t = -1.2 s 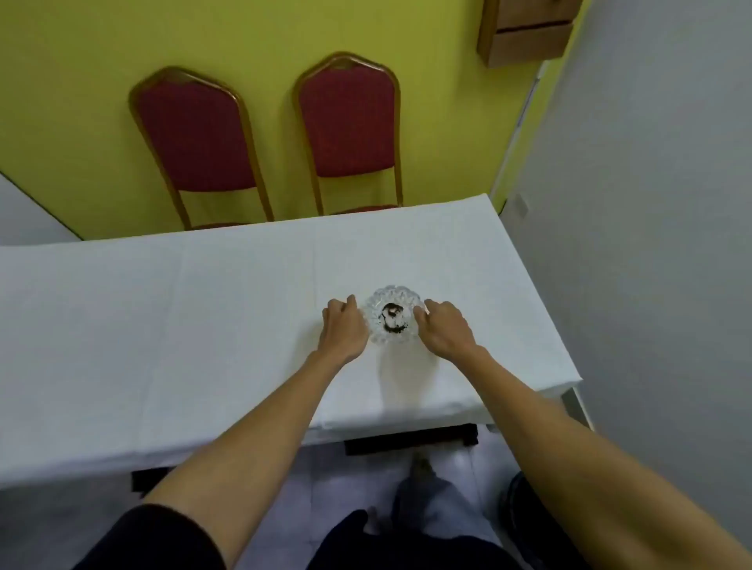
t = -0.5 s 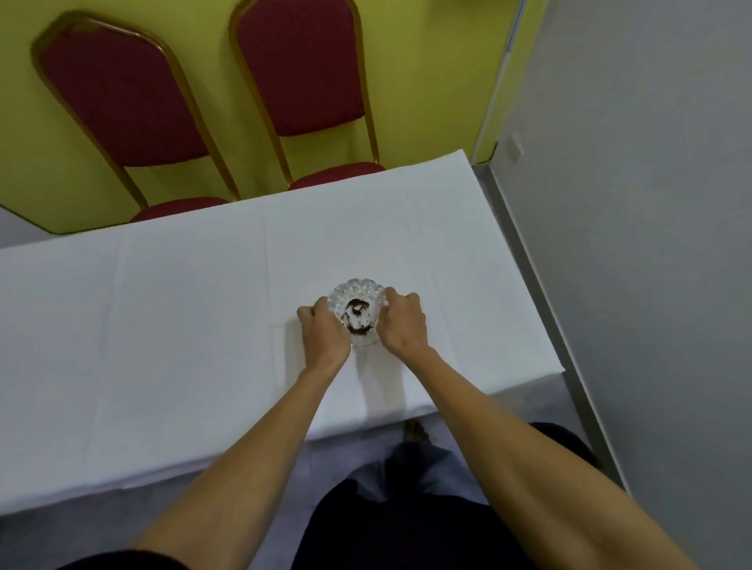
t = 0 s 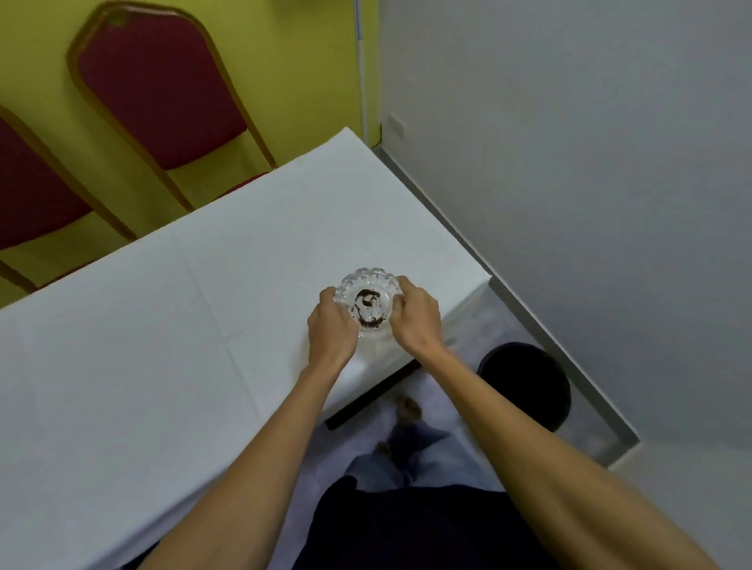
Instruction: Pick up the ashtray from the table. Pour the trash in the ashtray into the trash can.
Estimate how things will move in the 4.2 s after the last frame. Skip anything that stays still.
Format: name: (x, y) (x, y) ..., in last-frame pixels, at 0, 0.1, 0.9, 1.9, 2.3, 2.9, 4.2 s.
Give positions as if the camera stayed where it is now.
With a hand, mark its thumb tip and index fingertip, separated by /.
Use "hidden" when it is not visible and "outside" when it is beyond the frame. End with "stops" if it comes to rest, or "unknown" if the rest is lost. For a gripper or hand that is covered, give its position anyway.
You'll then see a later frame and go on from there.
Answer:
clear glass ashtray: (369, 302) (394, 309) (545, 416) (512, 384) (509, 384) (497, 381) (507, 382)
dark ash and scraps: (369, 308) (393, 316) (543, 417) hidden hidden hidden hidden
left hand: (335, 302)/(336, 290) (360, 300)/(363, 294) (534, 390)/(528, 396) (504, 364)/(499, 369) (498, 363)/(500, 362) (493, 369)/(493, 355) (499, 370)/(500, 355)
right hand: (403, 295)/(395, 284) (428, 305)/(419, 294) (576, 419)/(564, 411) (502, 399)/(513, 394) (511, 395)/(516, 395) (512, 385)/(502, 388) (519, 384)/(512, 390)

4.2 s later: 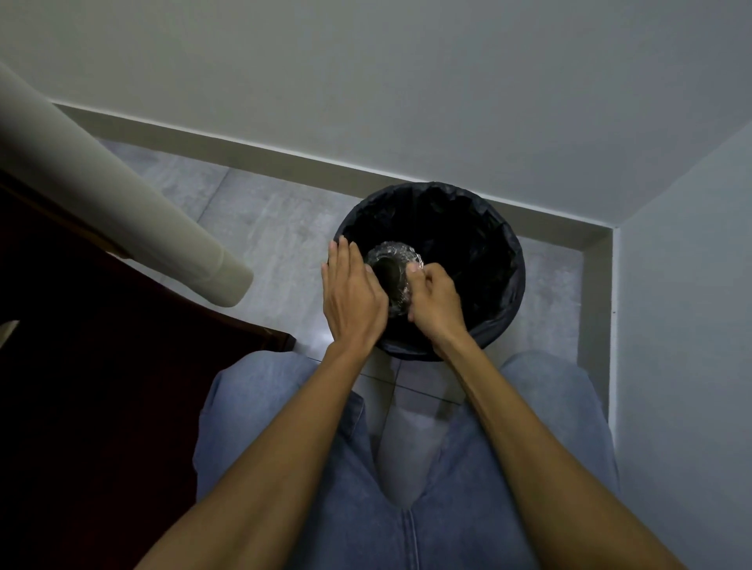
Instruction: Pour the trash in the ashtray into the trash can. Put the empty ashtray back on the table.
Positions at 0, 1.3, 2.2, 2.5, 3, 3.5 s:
clear glass ashtray: (392, 277) (451, 121) hidden hidden hidden hidden
left hand: (364, 267)/(349, 240) (371, 91)/(371, 90) unknown
right hand: (413, 263)/(411, 284) (605, 12)/(531, 22) unknown

